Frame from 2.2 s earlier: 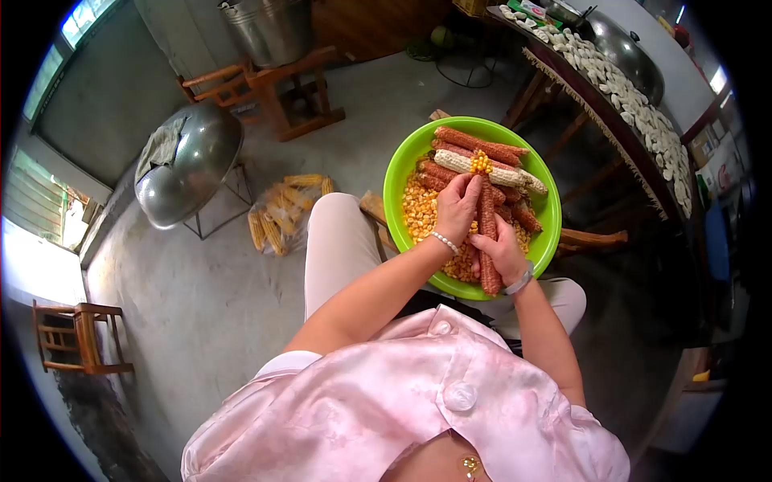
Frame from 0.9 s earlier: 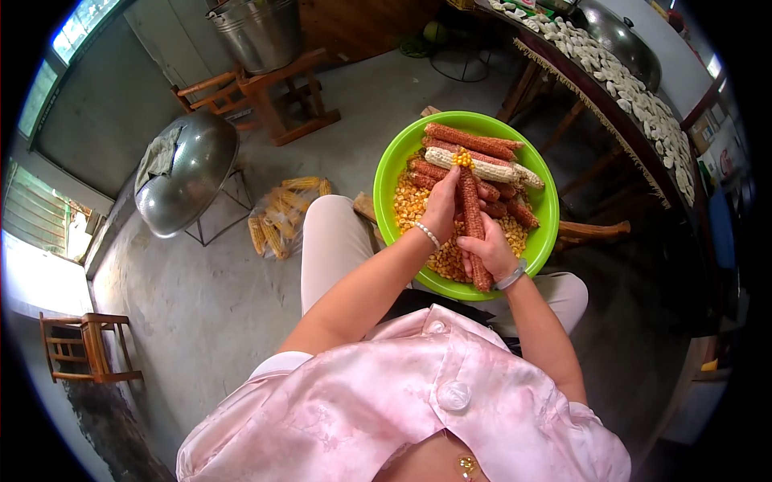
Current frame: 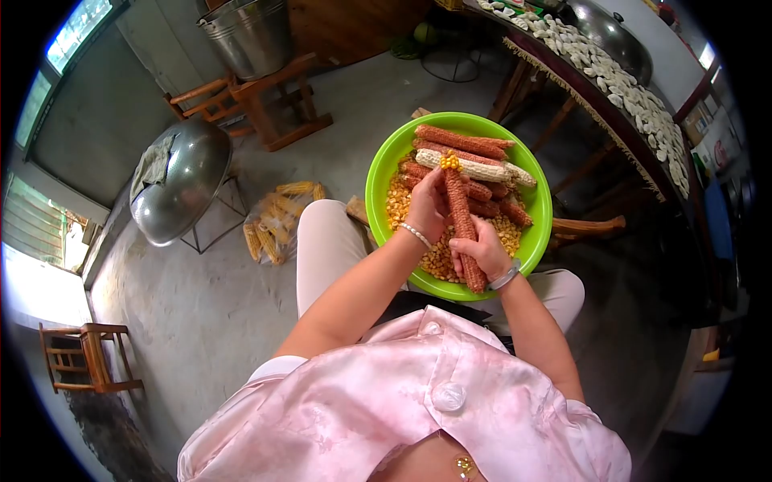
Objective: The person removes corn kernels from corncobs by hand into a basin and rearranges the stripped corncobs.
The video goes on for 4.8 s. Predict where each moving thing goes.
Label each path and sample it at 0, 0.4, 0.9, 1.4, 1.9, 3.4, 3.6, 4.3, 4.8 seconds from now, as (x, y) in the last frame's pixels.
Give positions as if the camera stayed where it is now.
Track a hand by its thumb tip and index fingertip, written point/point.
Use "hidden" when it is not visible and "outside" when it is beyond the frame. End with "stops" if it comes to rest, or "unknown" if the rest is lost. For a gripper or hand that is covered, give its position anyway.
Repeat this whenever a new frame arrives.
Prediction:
left hand: (438, 169)/(457, 172) (430, 165)/(445, 169) (436, 163)/(462, 173) (446, 165)/(465, 175) (441, 173)/(454, 175) (447, 166)/(471, 179) (446, 168)/(471, 180) (452, 176)/(467, 176) (448, 170)/(457, 165)
right hand: (451, 242)/(450, 222) (453, 236)/(452, 223) (457, 238)/(455, 228) (461, 238)/(457, 227) (457, 235)/(457, 218) (457, 236)/(457, 226) (457, 235)/(457, 226) (461, 231)/(458, 223) (460, 228)/(457, 221)

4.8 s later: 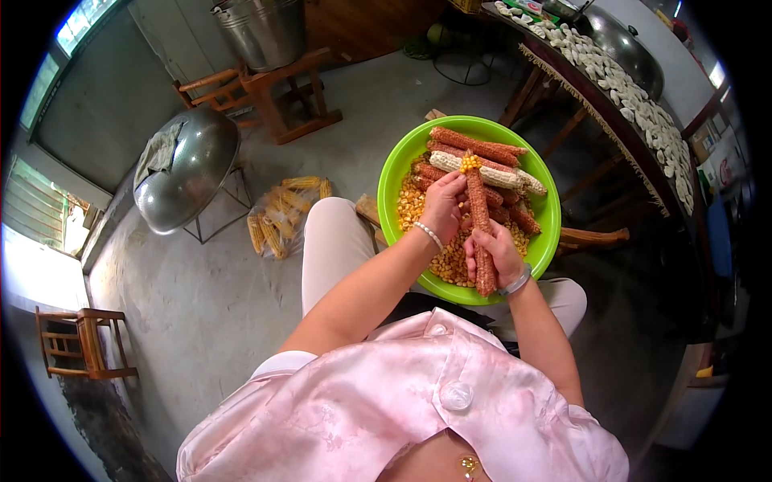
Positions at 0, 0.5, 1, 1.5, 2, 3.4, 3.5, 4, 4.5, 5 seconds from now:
right hand: (472, 233)/(469, 225) (477, 228)/(473, 217) (481, 225)/(469, 222) (478, 227)/(473, 226) (479, 222)/(471, 222) (484, 217)/(468, 227) (487, 217)/(469, 225) (473, 225)/(469, 231) (484, 221)/(471, 229) (477, 227)/(471, 231)

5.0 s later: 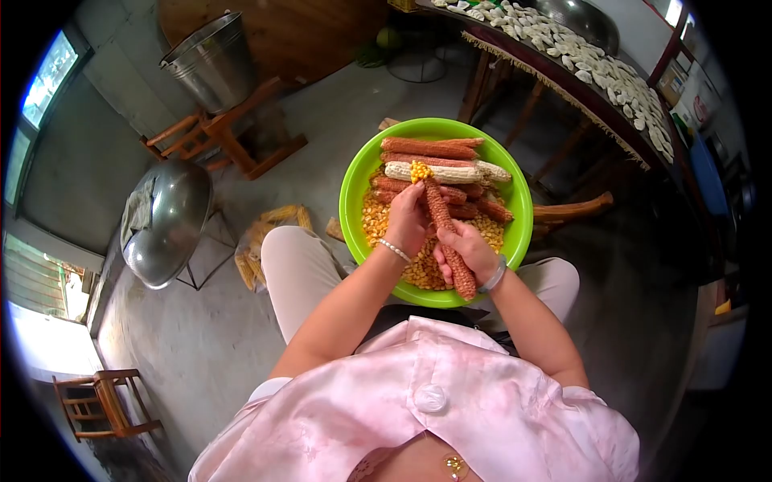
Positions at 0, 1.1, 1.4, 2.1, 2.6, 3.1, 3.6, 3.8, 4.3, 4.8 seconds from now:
red corncob with yellow kernels at the tip: (444, 229) (435, 223) (435, 223) (439, 222) (438, 223) (437, 217) (478, 198) (485, 197) (499, 204) (506, 208)
long white corncob: (435, 174) (435, 174) (435, 174) (435, 174) (435, 174) (435, 174) (440, 174) (444, 175) (427, 228) (431, 229)
left hand: (420, 183)/(435, 181) (398, 173)/(424, 180) (405, 177)/(428, 179) (413, 179)/(426, 180) (418, 183)/(425, 179) (404, 180)/(413, 176) (418, 190)/(426, 165) (416, 181)/(429, 162) (399, 241)/(397, 223) (399, 230)/(403, 216)
right hand: (439, 231)/(436, 235) (427, 250)/(426, 232) (428, 250)/(427, 234) (431, 251)/(429, 234) (431, 253)/(428, 233) (430, 247)/(439, 221) (455, 227)/(463, 214) (461, 225)/(469, 211) (473, 222)/(479, 209) (481, 218)/(488, 207)

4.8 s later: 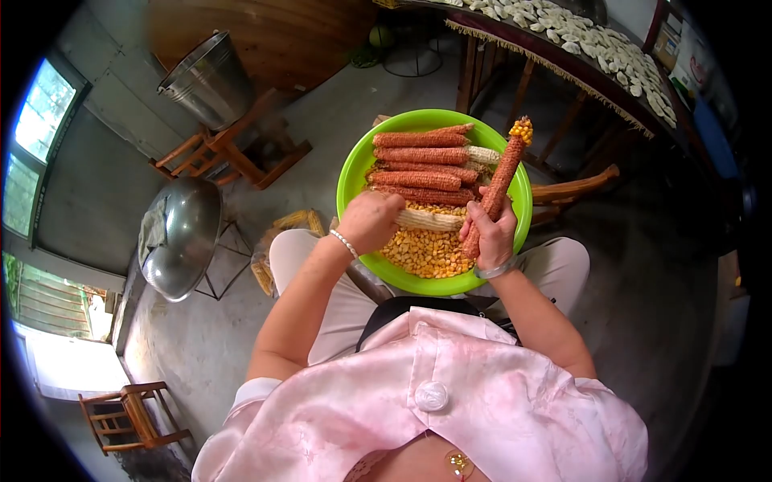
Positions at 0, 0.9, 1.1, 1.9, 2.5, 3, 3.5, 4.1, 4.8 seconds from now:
long white corncob: (422, 218) (407, 208) stops
stripped red corncob: (416, 180) (428, 206) (425, 233) (413, 235) stops
thick stripped red corncob: (421, 155) (421, 155) (421, 155) (421, 155) (426, 156) (429, 172) (429, 170) (429, 168) (409, 208)
left hand: (395, 222)/(397, 209) (420, 217)/(422, 202) (424, 236)/(427, 218) (398, 207)/(400, 200) (408, 163)/(411, 150) (397, 182)/(398, 171) (405, 186)/(409, 174) (403, 176)/(405, 169) (409, 161)/(407, 143)

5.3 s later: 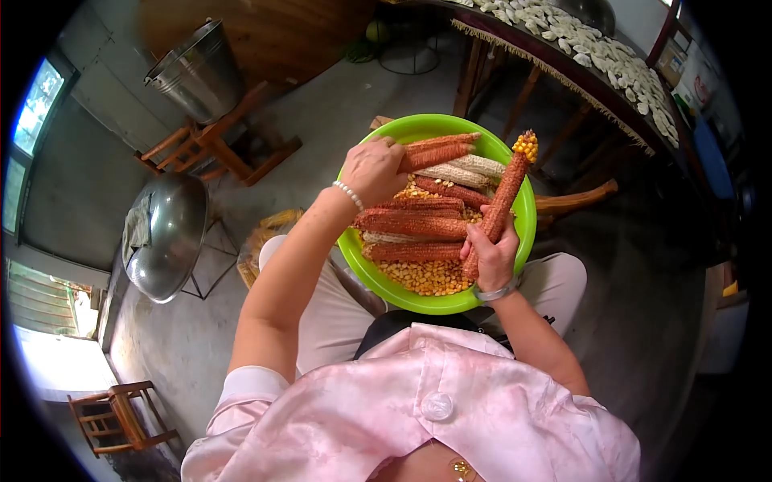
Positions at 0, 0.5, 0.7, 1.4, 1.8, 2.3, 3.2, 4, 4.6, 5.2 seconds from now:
stripped red corncob: (428, 157) (421, 207) stops
thin tapered red corncob: (438, 142) (438, 142) (438, 142) (439, 142) (440, 145) (419, 190) (418, 191) hidden hidden hidden
stripped white corncob: (449, 175) (449, 175) (449, 175) (449, 175) (449, 175) (449, 175) (449, 175) (428, 185) stops
stripped white corncob: (472, 165) (472, 165) (472, 165) (472, 165) (472, 165) (472, 165) (463, 157) (453, 171) (464, 174) (432, 186)
left hand: (400, 168)/(396, 163) (395, 208)/(399, 202) (399, 205)/(403, 197) (420, 169)/(422, 158) (416, 155)/(410, 150) (385, 187)/(395, 186) (415, 167)/(411, 158) (396, 180)/(395, 177) (432, 173)/(437, 162) (409, 173)/(405, 174)

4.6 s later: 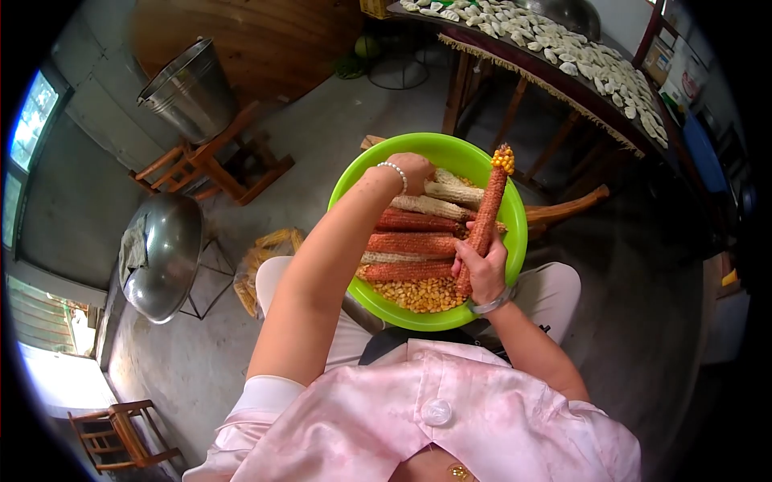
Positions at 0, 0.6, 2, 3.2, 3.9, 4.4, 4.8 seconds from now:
stripped white corncob: (454, 193) (423, 206) (408, 210) stops
slim stripped red corncob: hidden hidden (454, 179) (381, 187) stops
short white corncob: (450, 180) (450, 180) (450, 180) (457, 204) (427, 205) (394, 207) (364, 207)
left hand: (423, 192)/(428, 180) (400, 193)/(396, 194) (429, 192)/(428, 182) (456, 184)/(460, 171) (462, 173)/(462, 169) (400, 193)/(399, 182) (375, 201)/(377, 184)

